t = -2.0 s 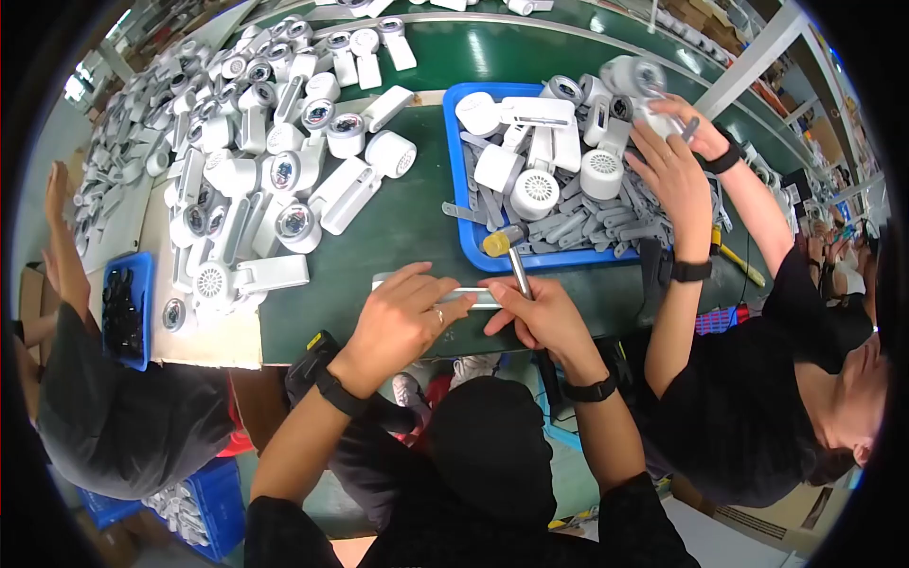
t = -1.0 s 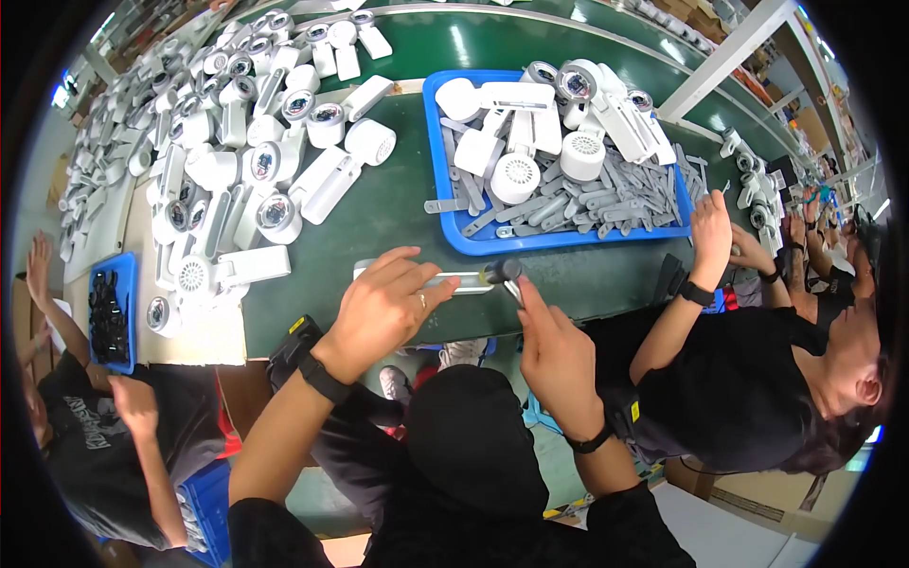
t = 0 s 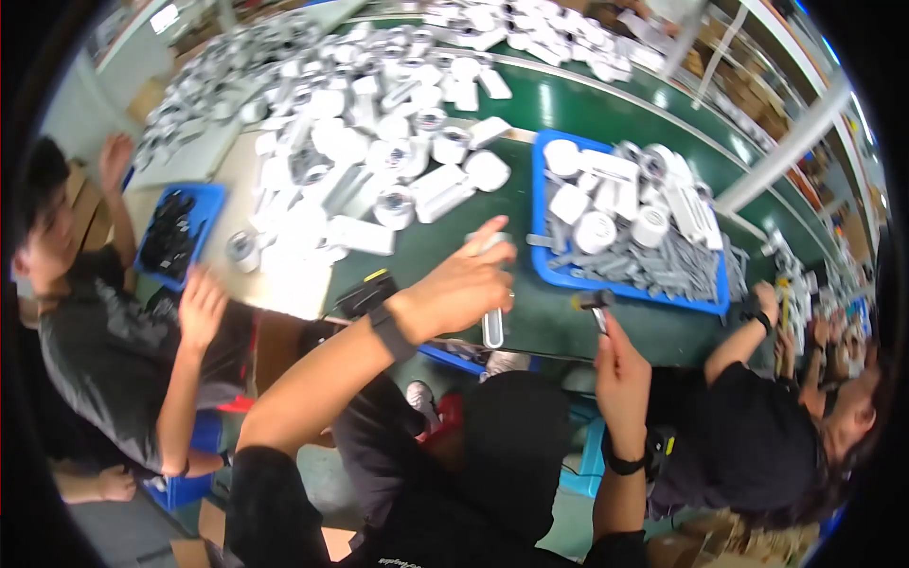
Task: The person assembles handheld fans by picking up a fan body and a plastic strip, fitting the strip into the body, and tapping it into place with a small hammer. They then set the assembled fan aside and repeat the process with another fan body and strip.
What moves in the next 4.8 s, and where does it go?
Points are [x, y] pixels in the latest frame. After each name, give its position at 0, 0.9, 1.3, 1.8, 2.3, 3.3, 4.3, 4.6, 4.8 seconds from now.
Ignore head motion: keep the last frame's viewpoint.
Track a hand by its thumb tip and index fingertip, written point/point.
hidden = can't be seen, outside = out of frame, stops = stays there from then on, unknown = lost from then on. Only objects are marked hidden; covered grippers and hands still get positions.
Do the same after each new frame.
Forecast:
small hammer with yellow and black head: [601, 321] [528, 266] [512, 275] [497, 277] [589, 311] [563, 328] hidden hidden hidden
white handheld fan body: [493, 295] [479, 269] [481, 269] [479, 272] [472, 261] hidden hidden hidden hidden
left hand: [483, 306]/[499, 307] [457, 313]/[462, 291] [458, 311]/[464, 286] [456, 309]/[421, 255] [454, 295]/[444, 277] [369, 79]/[346, 85] [562, 245]/[563, 232] [536, 221]/[534, 207] [531, 210]/[531, 198]
right hand: [603, 340]/[605, 312] [534, 299]/[527, 257] [534, 302]/[522, 262] [518, 302]/[504, 265] [583, 311]/[594, 314] [570, 319]/[579, 336] [568, 308]/[579, 307] stops

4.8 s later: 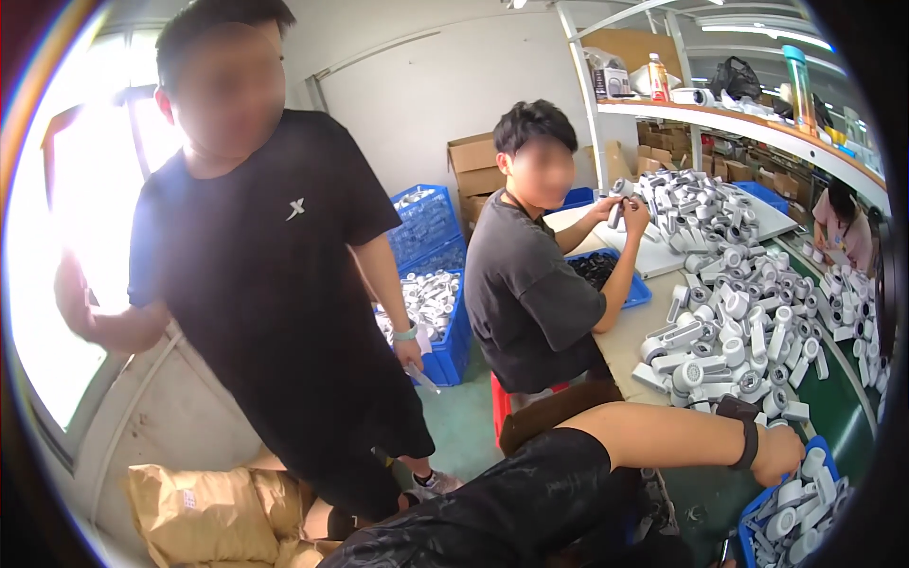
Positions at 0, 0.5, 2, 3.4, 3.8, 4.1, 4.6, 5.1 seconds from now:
small hammer with yellow and black head: hidden hidden [696, 566] hidden [718, 563] outside outside outside
white handheld fan body: hidden hidden [815, 476] [726, 537] [719, 513] stops
gray plastic strip: hidden hidden hidden hidden hidden hidden [753, 511] [773, 499]
left hand: [770, 483]/[777, 477] [786, 461]/[790, 458] [800, 492]/[812, 482] [720, 541]/[727, 524] [704, 516]/[727, 497] [737, 507]/[758, 483] [729, 519]/[742, 518] [774, 461]/[773, 473]
right hand: [720, 562]/outside [714, 566]/outside outside [718, 560]/[740, 551] [708, 558]/[726, 548] outside outside outside/[743, 567]

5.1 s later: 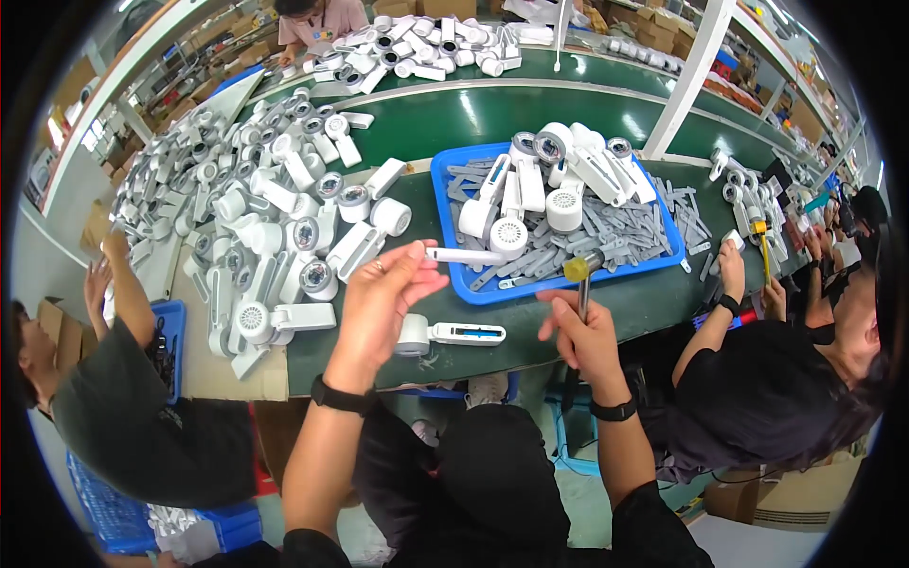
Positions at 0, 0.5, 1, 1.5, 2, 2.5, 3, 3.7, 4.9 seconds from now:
small hammer with yellow and black head: [582, 304] [549, 292] [557, 296] [583, 302] [570, 309] [615, 309] [618, 324] [607, 320] [580, 325]
gray plastic strip: [466, 256] [469, 296] [430, 323] [352, 490] hidden hidden hidden hidden hidden
gray plastic strip: hidden hidden hidden hidden hidden hidden hidden [593, 222] [524, 316]
left hand: [412, 246]/[430, 245] [425, 282]/[443, 285] [377, 341]/[382, 328] [345, 502]/[339, 498] [324, 482]/[315, 466] [506, 285]/[508, 263] [579, 262]/[577, 250] [567, 239]/[565, 223] [437, 324]/[403, 310]
right hand: [554, 303]/[539, 296] [506, 299]/[494, 289] [522, 299]/[508, 291] [562, 311]/[548, 307] [552, 319]/[540, 316] [599, 298]/[577, 317] [601, 307]/[580, 322] [596, 301]/[575, 312] [548, 323]/[537, 317]

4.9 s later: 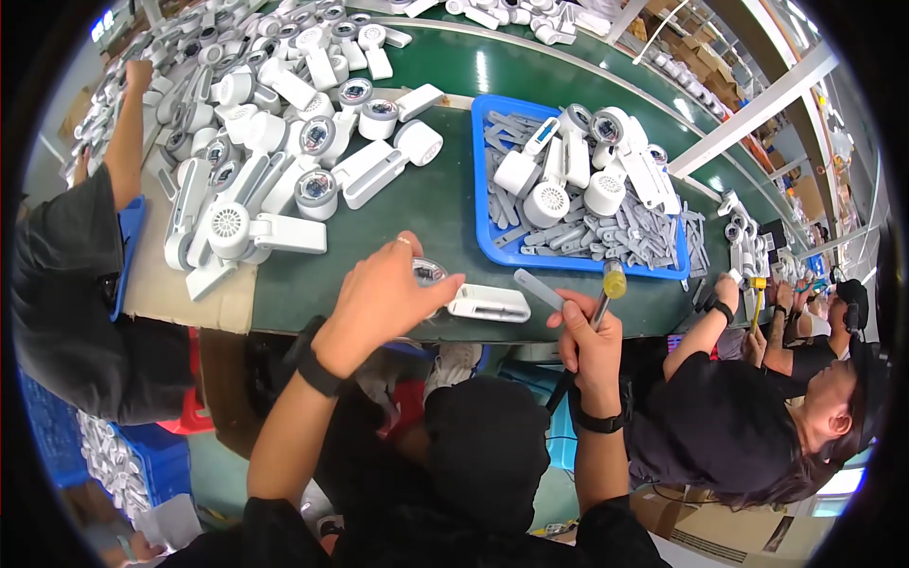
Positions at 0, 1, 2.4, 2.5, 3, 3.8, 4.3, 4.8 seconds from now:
small hammer with yellow and black head: [598, 315] [543, 290] [527, 295] [531, 287] [526, 291] [544, 311] [537, 312] [498, 304]
white handheld fan body: [469, 298] [453, 279] [459, 297] [458, 287] [469, 293] [472, 289] [466, 285] [459, 285]
gray plastic strip: [541, 291] [481, 284] [473, 299] [476, 290] [485, 297] [493, 295] [485, 290] [475, 288]
left hand: [453, 278]/[412, 253] [454, 292]/[456, 258] [444, 304]/[447, 276] [446, 304]/[450, 274] [468, 308]/[484, 290] [470, 305]/[484, 290] [466, 305]/[490, 238] [450, 299]/[466, 204]
right hand: [568, 305]/[553, 295] [512, 291]/[501, 281] [505, 287]/[486, 293] [505, 285]/[487, 291] [502, 286]/[486, 292] [553, 330]/[554, 305] [542, 333]/[542, 306] [512, 323]/[508, 291]

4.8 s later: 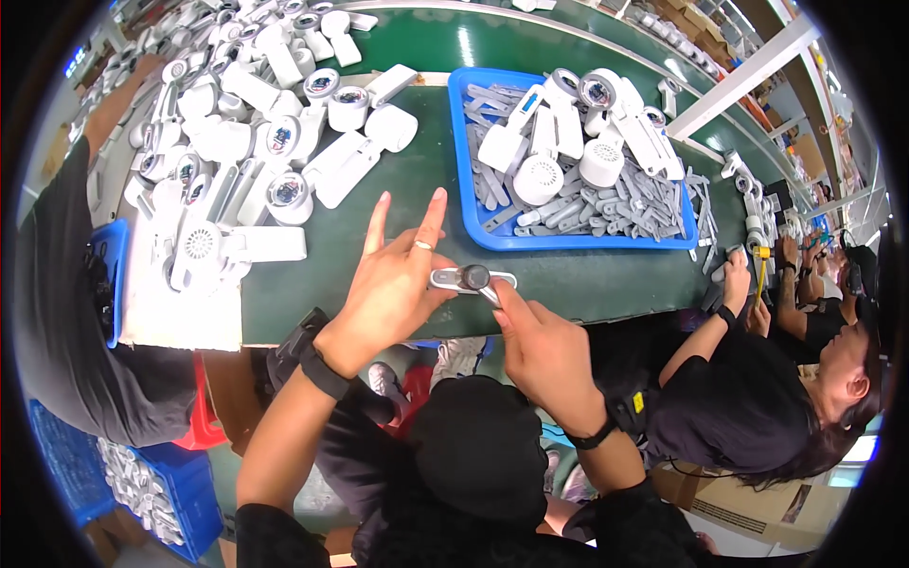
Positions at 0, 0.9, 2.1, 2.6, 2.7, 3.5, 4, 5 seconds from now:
small hammer with yellow and black head: [491, 295] [559, 285] [513, 290] [529, 311] [545, 312] [560, 298] [484, 276] [425, 246]
white handheld fan body: [447, 278] [442, 279] [438, 289] [450, 289] [449, 287] [425, 264] [404, 239] [405, 248]
gray plastic strip: [466, 280] [469, 279] [469, 291] [473, 292] [473, 289] [412, 311] [382, 263] [380, 268]
left hand: [442, 291]/[445, 190] [440, 293]/[458, 217] [450, 300]/[454, 281] [452, 299]/[449, 286] [453, 298]/[450, 284] [406, 284]/[429, 282] [379, 295]/[370, 267] [394, 270]/[377, 264]
right hand: [508, 314]/[501, 280] [549, 306]/[550, 281] [482, 310]/[496, 290] [547, 335]/[543, 303] [543, 333]/[544, 299] [561, 316]/[559, 284] [502, 298]/[493, 263] [441, 274]/[418, 243]

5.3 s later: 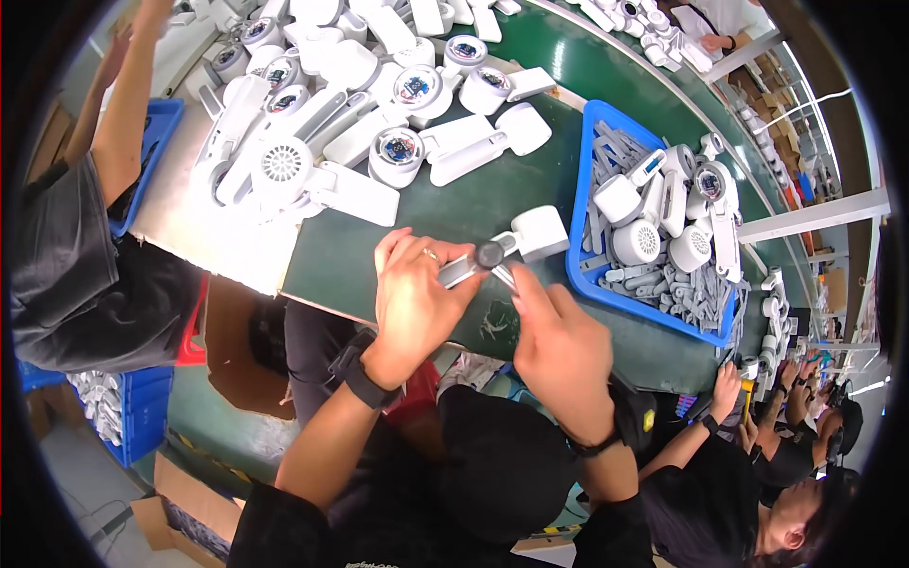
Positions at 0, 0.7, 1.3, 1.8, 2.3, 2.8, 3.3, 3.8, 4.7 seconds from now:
small hammer with yellow and black head: [506, 277] [479, 290] [497, 281] [575, 262] [559, 312] [596, 316] [659, 342] [664, 347] [669, 358]
white handheld fan body: [504, 246] [509, 238] [505, 239] [505, 234] [526, 259] [516, 275] [539, 303] stops
gray plastic strip: [463, 268] [489, 251] [463, 264] [491, 245] hidden hidden hidden hidden hidden
left hand: [476, 273]/[462, 260] [458, 283]/[447, 264] [463, 280]/[452, 262] [483, 273]/[491, 244] [520, 285]/[513, 286] [486, 267]/[473, 260] [595, 277]/[596, 262] [607, 272]/[609, 261] [657, 271]/[662, 263]
right hand: [528, 307]/[522, 271] [507, 315]/[498, 280] [523, 299]/[518, 267] [577, 291]/[582, 257] [531, 324]/[534, 315] [587, 324]/[595, 302] [651, 328]/[635, 327] [656, 330]/[641, 329] [668, 338]/[653, 334]

